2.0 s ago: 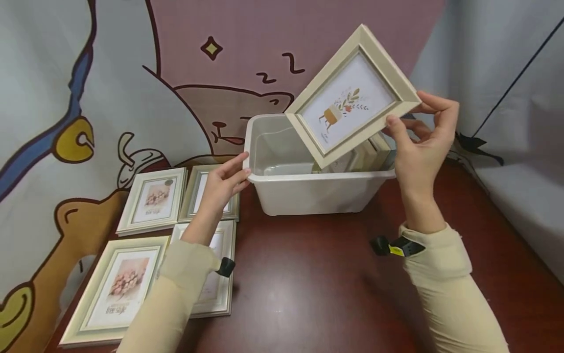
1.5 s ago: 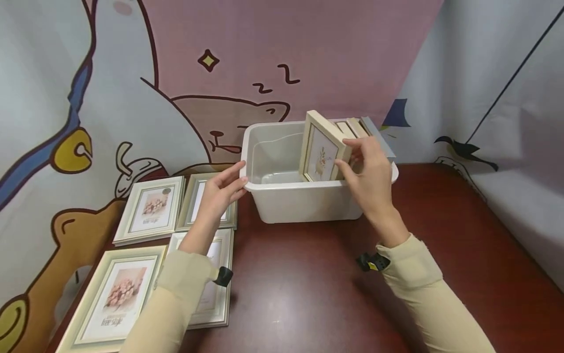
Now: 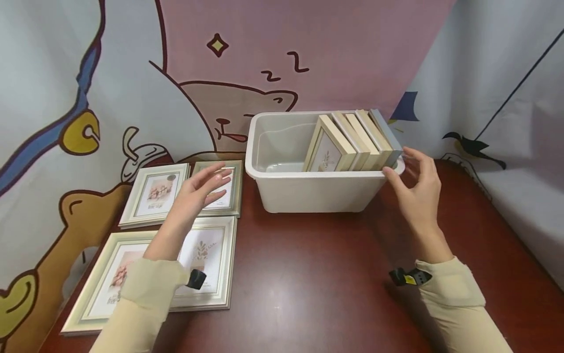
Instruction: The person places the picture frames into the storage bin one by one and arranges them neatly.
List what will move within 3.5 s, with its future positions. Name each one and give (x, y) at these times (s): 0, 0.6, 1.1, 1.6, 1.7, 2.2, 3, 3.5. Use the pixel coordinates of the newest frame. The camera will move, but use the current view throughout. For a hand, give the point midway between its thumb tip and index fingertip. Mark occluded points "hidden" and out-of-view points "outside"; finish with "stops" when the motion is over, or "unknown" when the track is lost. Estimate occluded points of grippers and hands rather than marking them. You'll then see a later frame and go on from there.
white picture frame with plant print: (203, 261) (203, 261) (211, 263) (212, 265) (214, 266) (215, 269) (231, 249) hidden
left hand: (228, 169) (179, 199) (187, 210) (200, 230) (202, 231) (209, 233) (208, 212) (185, 157)

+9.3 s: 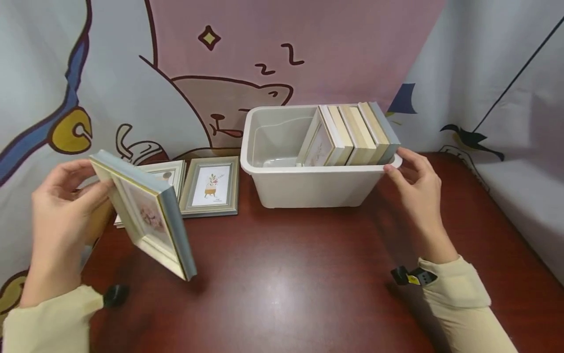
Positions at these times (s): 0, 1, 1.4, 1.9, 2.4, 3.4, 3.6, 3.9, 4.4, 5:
gold and blue picture frame with pink flower print: (146, 216) (283, 109) (309, 133) (322, 139) (322, 138) (316, 141) stops
left hand: (111, 171) (254, 77) (293, 107) (322, 129) (330, 137) (273, 110) (246, 107) (223, 127) (229, 176) (239, 190)

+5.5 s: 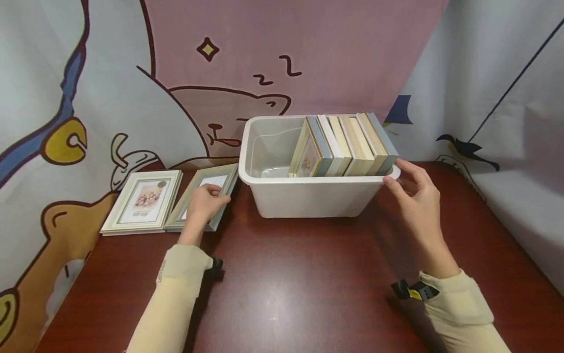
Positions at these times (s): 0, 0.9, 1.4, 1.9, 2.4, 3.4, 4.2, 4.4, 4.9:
gray-blue picture frame with plant print: (204, 197) (200, 180) (177, 114) (240, 93) (311, 135) (307, 152) stops
left hand: (230, 194) (189, 176) (171, 121) (247, 108) (308, 159) (319, 153) (296, 141) (271, 133) (198, 150)

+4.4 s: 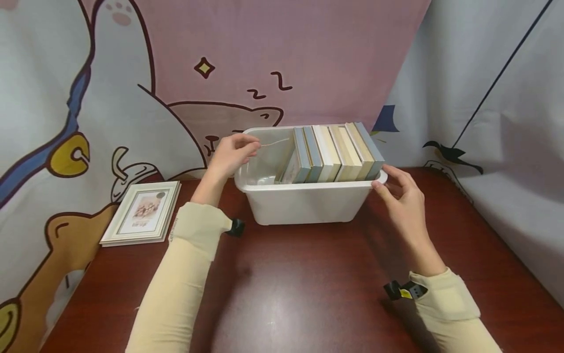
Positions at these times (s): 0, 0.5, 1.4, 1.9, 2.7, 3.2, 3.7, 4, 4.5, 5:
white picture frame with pink flower print: (144, 212) (144, 212) (141, 209) (145, 212) (147, 214) (154, 199) (153, 177) (150, 146) hidden (292, 133)
left hand: (264, 142) (196, 160) (173, 210) (176, 218) (180, 223) (172, 199) (144, 175) (145, 153) (222, 130) (289, 155)

